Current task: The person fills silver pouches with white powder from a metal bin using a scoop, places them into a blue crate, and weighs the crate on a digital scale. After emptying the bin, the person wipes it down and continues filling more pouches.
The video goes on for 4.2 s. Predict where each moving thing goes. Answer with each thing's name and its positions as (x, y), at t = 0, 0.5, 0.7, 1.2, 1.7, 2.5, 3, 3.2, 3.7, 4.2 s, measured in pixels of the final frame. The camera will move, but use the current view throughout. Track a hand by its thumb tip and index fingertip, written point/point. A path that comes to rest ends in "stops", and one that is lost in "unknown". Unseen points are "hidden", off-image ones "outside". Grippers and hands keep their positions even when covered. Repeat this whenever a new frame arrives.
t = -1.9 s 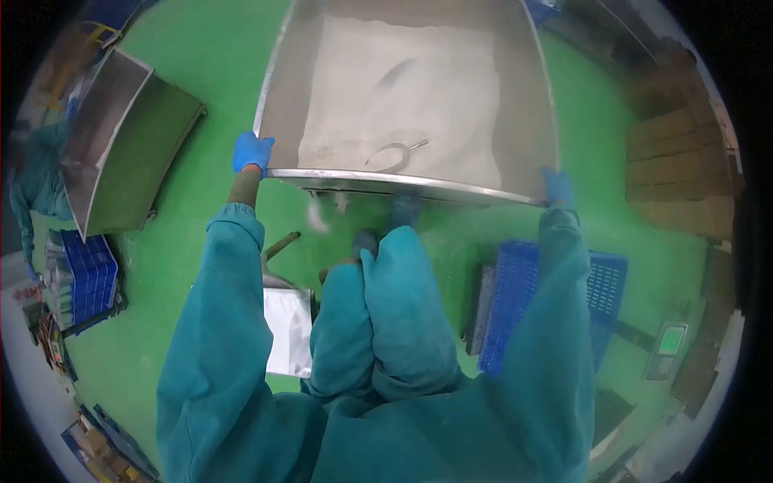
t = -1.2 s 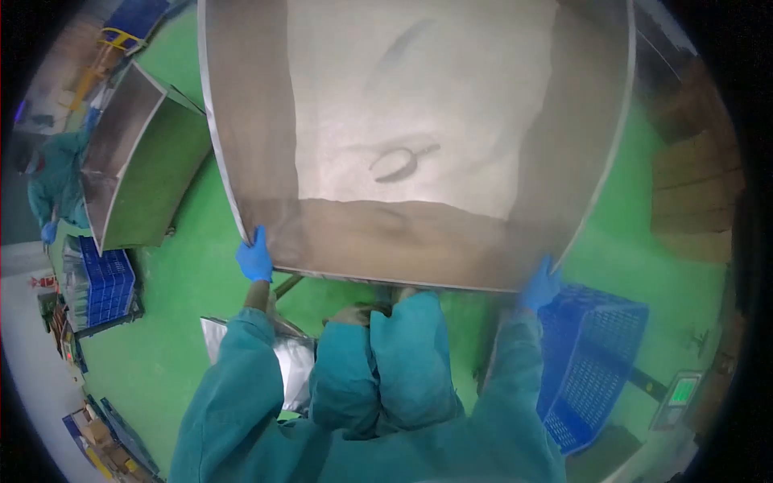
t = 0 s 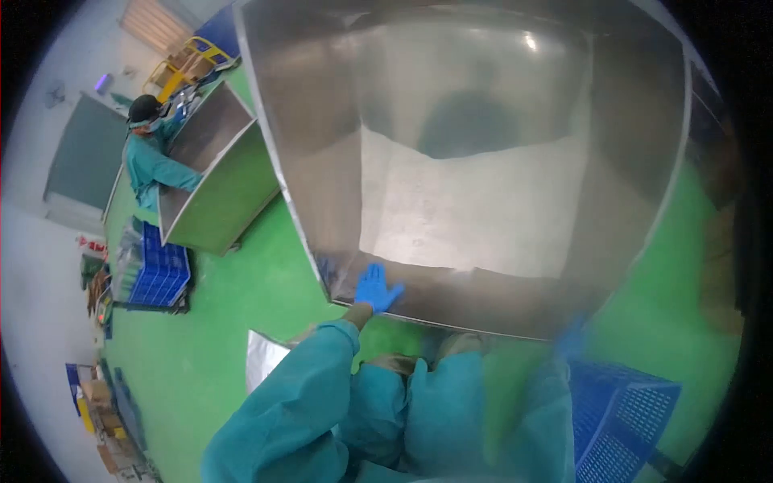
large stainless steel bin: (471, 167) (471, 171) (472, 184) (489, 181) (485, 194) (485, 225) (490, 234) (494, 219) (506, 225) (525, 246)
silver foil pouch: (267, 359) (267, 359) (267, 359) (267, 359) (267, 359) (267, 359) (267, 359) (294, 399) (290, 407) (303, 449)
left hand: (400, 273)/(374, 248) (397, 283)/(379, 255) (341, 263)/(321, 260) (338, 232)/(329, 237) (341, 222)/(332, 224) (329, 273)/(316, 275) (322, 348)/(303, 328) (334, 429)/(320, 414) (328, 422)/(315, 432) (308, 448)/(312, 440)
right hand: (576, 319)/(586, 322) (585, 317)/(597, 321) (592, 313)/(599, 318) (614, 290)/(614, 302) (614, 286)/(621, 295) (603, 351)/(607, 358) (607, 352)/(613, 357) (579, 350)/(600, 343) (468, 399)/(491, 384) (466, 478)/(483, 455)

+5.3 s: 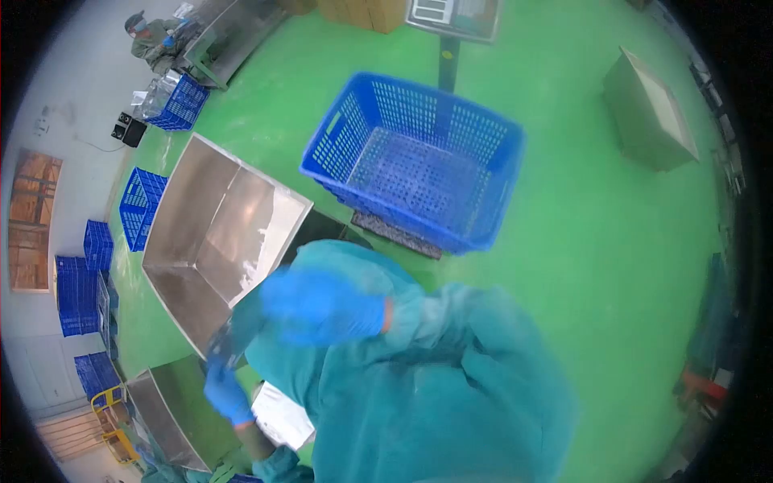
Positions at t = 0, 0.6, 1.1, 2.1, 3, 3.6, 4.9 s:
silver foil pouch: (239, 328) (178, 307) (182, 294) (198, 322) (194, 305) (184, 268) (218, 280)
left hand: (228, 369)/(221, 359) (166, 375)/(160, 369) (165, 345)/(164, 344) (179, 358)/(176, 356) (201, 323)/(195, 312) (191, 282)/(188, 276) (226, 276)/(226, 272)
right hand: (298, 299)/(284, 276) (443, 45)/(453, 41) (448, 46)/(447, 47) (433, 232)/(442, 223) (268, 279)/(265, 273) (210, 224)/(213, 222) (266, 257)/(268, 256)

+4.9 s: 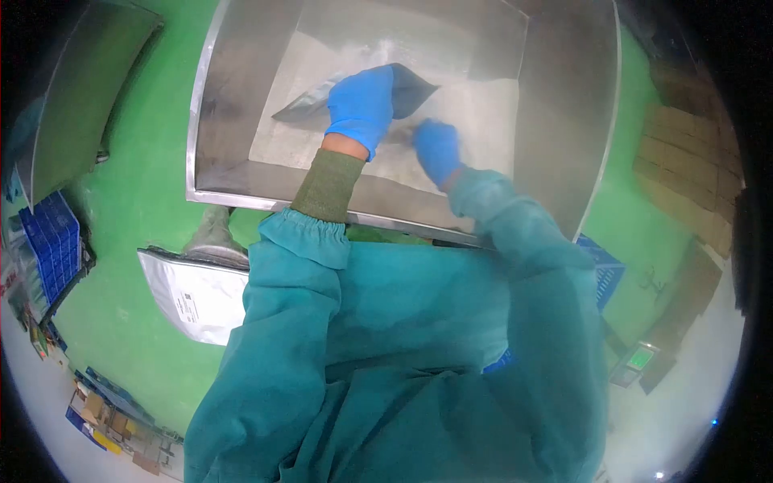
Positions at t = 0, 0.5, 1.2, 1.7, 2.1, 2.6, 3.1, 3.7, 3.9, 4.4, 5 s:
metal scoop: (405, 133) (407, 111) (411, 73) (448, 95) (480, 117) (495, 62) (456, 65) (410, 72) (444, 84) (446, 161) (446, 161)
silver foil pouch: (380, 93) (382, 93) (362, 97) (402, 83) (401, 80) (407, 84) (407, 83) (393, 89) (391, 80) (394, 85) (429, 215)
left hand: (381, 91)/(388, 81) (393, 92)/(402, 78) (399, 91)/(402, 71) (390, 86)/(395, 61) (397, 91)/(404, 68) (388, 87)/(392, 68) (389, 88)/(393, 68) (378, 88)/(387, 67) (361, 82)/(369, 61) (368, 97)/(376, 94) (389, 230)/(386, 228)
right hand: (424, 139)/(425, 139) (434, 134)/(437, 139) (445, 76)/(445, 75) (419, 134)/(420, 132) (530, 136)/(533, 134) (501, 71)/(506, 67) (408, 150)/(411, 149) (422, 76)/(438, 69) (480, 90)/(519, 106) (441, 109)/(447, 107) (490, 240)/(489, 230)

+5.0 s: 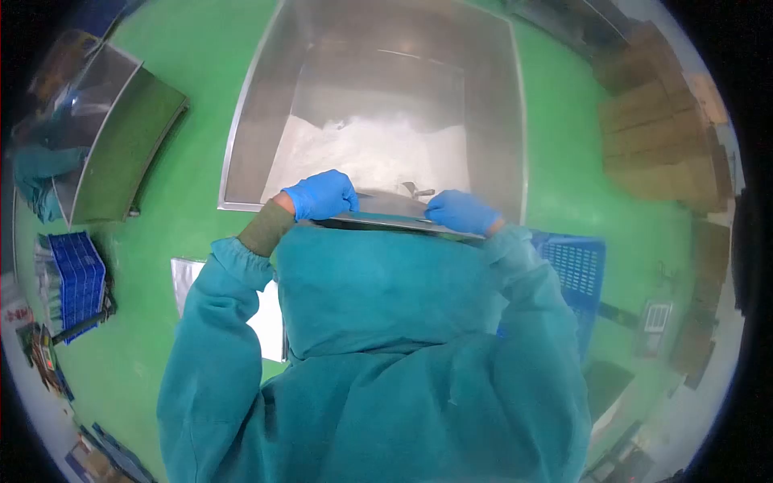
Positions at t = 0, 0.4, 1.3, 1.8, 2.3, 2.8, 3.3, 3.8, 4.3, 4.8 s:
silver foil pouch: (386, 208) (394, 187) (590, 360) (541, 248) (549, 249) (565, 252) stops
silver foil pouch: (260, 314) (260, 314) (260, 314) (260, 314) (260, 314) (260, 314) (260, 314) (227, 335) (276, 393) (365, 321)
left hand: (351, 204)/(352, 208) (419, 166)/(426, 163) (523, 326)/(517, 305) (520, 325)/(513, 311) (532, 329)/(517, 308) (538, 284)/(541, 279) (270, 317)/(255, 317) (264, 333)/(263, 332) (311, 358)/(310, 355) (372, 327)/(365, 321)
right hand: (431, 210)/(432, 207) (440, 206)/(449, 202) (601, 362)/(599, 361) (569, 242)/(572, 243) (572, 245)/(569, 245) (568, 305)/(577, 292) (512, 321)/(515, 308) (463, 323)/(463, 308) (345, 344)/(347, 328) (380, 344)/(372, 336)

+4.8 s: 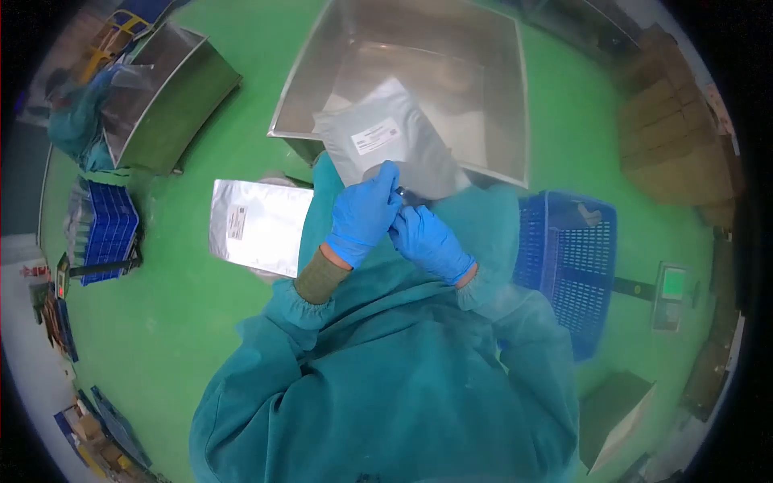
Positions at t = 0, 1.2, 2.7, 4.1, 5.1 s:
metal scoop: hidden (420, 140) (607, 222) (435, 142) (590, 214)
silver foil pouch: (389, 142) (372, 85) (402, 118) (382, 100) (372, 111)
left hand: (395, 193)/(389, 184) (353, 94)/(350, 90) (370, 122)/(370, 114) (361, 113)/(359, 100) (345, 118)/(344, 107)
right hand: (401, 230)/(394, 218) (439, 150)/(448, 154) (613, 237)/(614, 242) (440, 157)/(445, 158) (592, 241)/(591, 245)

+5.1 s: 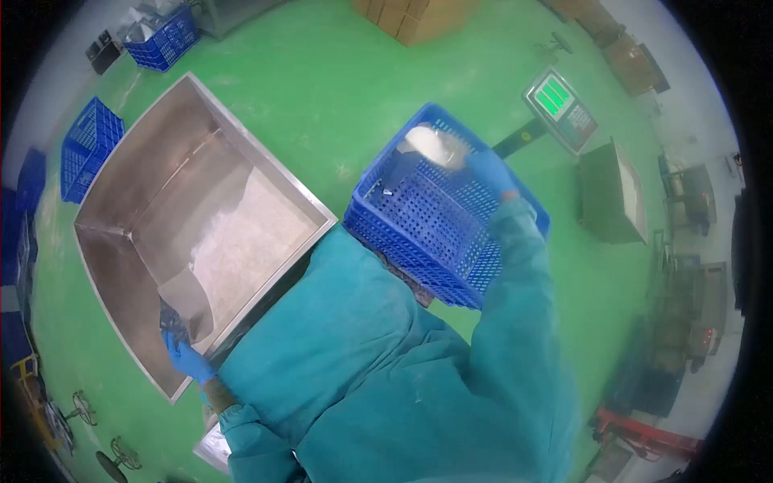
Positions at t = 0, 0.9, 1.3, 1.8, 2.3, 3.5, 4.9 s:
metal scoop: (435, 147) (322, 143) (289, 212) (289, 254) (224, 255) (211, 248) (201, 248)
silver foil pouch: (185, 308) (174, 309) (202, 290) (209, 284) (206, 300) (199, 284) (188, 288)
left hand: (179, 343)/(169, 332) (173, 328)/(163, 320) (201, 292)/(202, 292) (214, 288)/(211, 284) (216, 285)/(215, 281) (206, 283)/(206, 280) (192, 291)/(188, 285)
right hand: (463, 165)/(466, 165) (338, 140)/(350, 133) (292, 212)/(296, 208) (296, 243)/(300, 239) (233, 236)/(238, 231) (223, 233)/(225, 222) (204, 231)/(210, 221)

